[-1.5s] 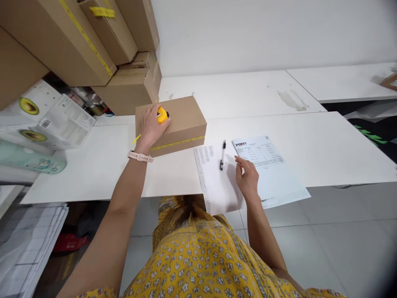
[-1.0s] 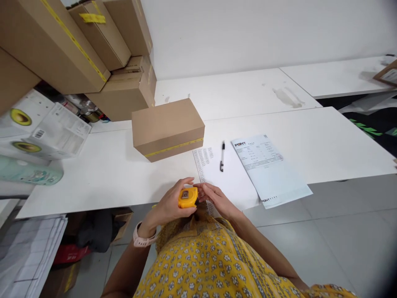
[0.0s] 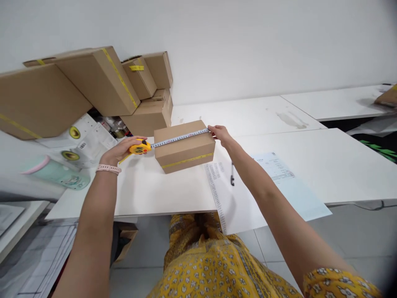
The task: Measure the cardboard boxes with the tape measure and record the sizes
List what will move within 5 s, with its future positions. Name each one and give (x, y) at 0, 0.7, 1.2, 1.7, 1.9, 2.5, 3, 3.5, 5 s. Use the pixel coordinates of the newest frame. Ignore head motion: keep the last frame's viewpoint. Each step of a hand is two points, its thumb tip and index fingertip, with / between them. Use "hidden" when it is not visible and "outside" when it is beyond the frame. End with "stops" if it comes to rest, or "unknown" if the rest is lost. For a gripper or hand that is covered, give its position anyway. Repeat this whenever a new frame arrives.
yellow tape measure: (140, 148) (143, 147) (144, 148) (143, 147) (143, 148) (187, 191) (198, 166) (203, 170) (189, 187)
left hand: (144, 143)/(148, 140) (146, 140)/(152, 139) (146, 140)/(153, 139) (146, 141)/(152, 139) (146, 142)/(153, 140) (184, 178)/(189, 178) (193, 152)/(196, 158) (198, 155)/(201, 161) (190, 181)/(190, 176)
right hand: (207, 127)/(211, 131) (207, 127)/(209, 134) (206, 126)/(208, 132) (204, 129)/(208, 133) (204, 129)/(209, 135) (193, 119)/(195, 124) (186, 121)/(183, 122) (185, 123)/(186, 129) (205, 120)/(198, 118)

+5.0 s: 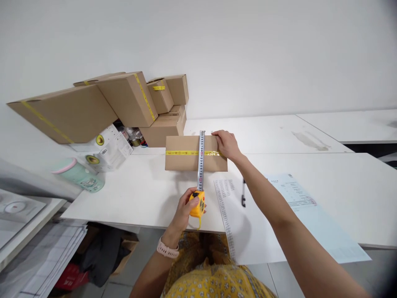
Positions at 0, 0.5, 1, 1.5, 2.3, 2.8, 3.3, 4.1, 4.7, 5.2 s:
yellow tape measure: (198, 204) (200, 207) (201, 206) (196, 215) (213, 235) (185, 164) (189, 148) (185, 148) stops
clear pen with black cap: (243, 193) (243, 193) (243, 193) (243, 193) (243, 193) (246, 189) (260, 190) (251, 187) stops
left hand: (199, 198)/(199, 192) (203, 200)/(202, 195) (205, 202)/(204, 195) (198, 217)/(196, 199) (220, 247)/(208, 210) (202, 182)/(187, 159) (200, 155)/(195, 147) (239, 222)/(235, 199) stops
right hand: (218, 137)/(211, 134) (214, 138)/(203, 133) (215, 139)/(203, 134) (206, 153)/(207, 142) (245, 198)/(241, 207) (245, 186)/(250, 191) (254, 187)/(249, 182) (234, 186)/(239, 189) (236, 188)/(243, 193) (236, 188)/(243, 194)

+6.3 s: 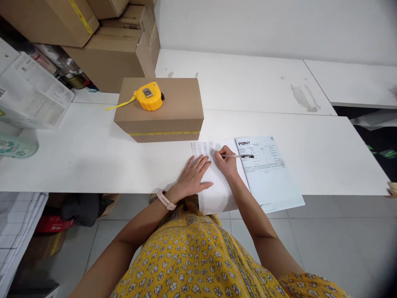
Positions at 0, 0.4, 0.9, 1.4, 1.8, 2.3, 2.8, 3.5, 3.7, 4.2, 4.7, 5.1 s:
clear pen with black cap: (236, 156) (235, 155) (237, 149) (235, 149) (234, 149) (234, 148) (234, 149) (233, 149) (233, 149) (225, 162) (213, 169) (213, 169)
right hand: (215, 152)/(222, 157) (215, 152)/(222, 157) (216, 150)/(220, 153) (216, 151)/(220, 154) (216, 151)/(220, 154) (216, 151)/(220, 154) (217, 151)/(221, 154) (217, 151)/(221, 154) (217, 151)/(221, 154) (233, 151)/(225, 143) (231, 160)/(226, 150) (230, 159)/(225, 153)

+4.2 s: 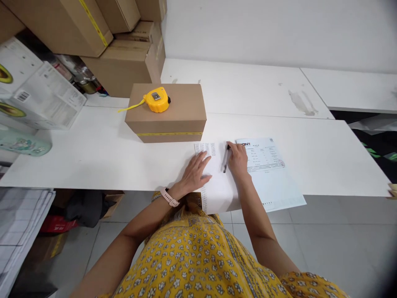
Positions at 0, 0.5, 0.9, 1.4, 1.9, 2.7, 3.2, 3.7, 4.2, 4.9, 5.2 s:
yellow tape measure: (158, 100) (162, 100) (159, 100) (188, 163) (141, 131) (113, 98) (114, 100) (139, 139) (170, 131) (168, 113) (167, 104)
clear pen with black cap: (226, 158) (216, 164) stops
left hand: (210, 173)/(210, 157) (180, 106)/(168, 89) (172, 108)/(162, 92) (185, 153)/(190, 150) (144, 133)/(144, 122) (117, 90)/(122, 92) (118, 92)/(123, 94) (136, 127)/(148, 129) (162, 115)/(169, 121) (161, 95)/(166, 101) (163, 88)/(168, 92)
right hand: (234, 152)/(227, 144) (233, 160)/(228, 151) (231, 159)/(226, 154) (209, 155)/(195, 157) (221, 114)/(217, 122) (198, 98)/(202, 105) (200, 98)/(201, 105) (180, 78)/(183, 83) (172, 77)/(170, 86) (172, 84)/(169, 79) (174, 84)/(171, 81)

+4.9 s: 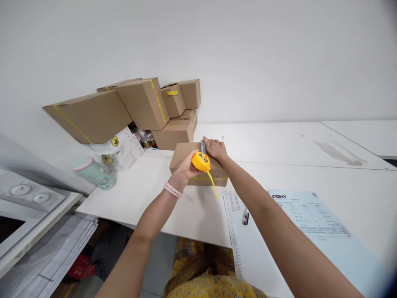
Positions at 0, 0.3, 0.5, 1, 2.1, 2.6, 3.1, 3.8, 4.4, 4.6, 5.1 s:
yellow tape measure: (201, 161) (201, 155) (201, 162) (202, 176) (186, 194) (167, 184) (164, 178) (199, 234) (204, 232) stops
left hand: (200, 151)/(203, 155) (201, 147)/(204, 149) (202, 150)/(205, 154) (205, 164)/(205, 169) (187, 185)/(187, 181) (165, 178)/(167, 174) (161, 170)/(167, 164) (199, 221)/(202, 215) (206, 222)/(208, 216) stops
right hand: (205, 142)/(203, 139) (207, 142)/(204, 140) (207, 143)/(205, 141) (207, 144)/(204, 141) (225, 139)/(224, 134) (232, 170)/(227, 166) (227, 152)/(228, 147) (220, 151)/(211, 144) (214, 150)/(203, 144) stops

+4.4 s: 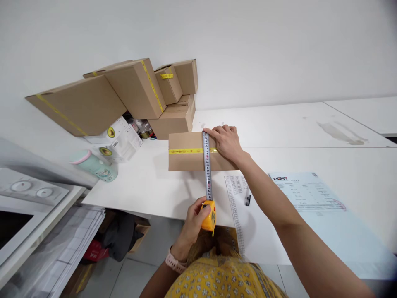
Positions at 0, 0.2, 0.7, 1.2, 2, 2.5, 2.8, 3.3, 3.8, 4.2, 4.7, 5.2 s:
yellow tape measure: (208, 215) (207, 215) (207, 216) (200, 224) (223, 238) (194, 162) (193, 148) (189, 148) stops
clear pen with black cap: (247, 195) (247, 195) (247, 195) (247, 195) (247, 195) (251, 189) (263, 193) (271, 191) (275, 186) stops
left hand: (210, 206)/(211, 201) (209, 206)/(211, 200) (209, 207)/(211, 201) (202, 219)/(204, 206) (229, 246)/(212, 205) (205, 169)/(195, 143) (201, 151)/(202, 138) (244, 210)/(243, 196) (252, 236)/(249, 203) (243, 231)/(250, 203) (232, 217)/(250, 202) (234, 217)/(248, 203)
right hand: (216, 136)/(203, 130) (216, 135)/(203, 130) (215, 137)/(203, 131) (205, 157)/(205, 147) (239, 198)/(231, 192) (250, 184)/(255, 178) (261, 184)/(254, 180) (266, 181)/(255, 180) (250, 182)/(255, 187) (249, 184)/(255, 190) stops

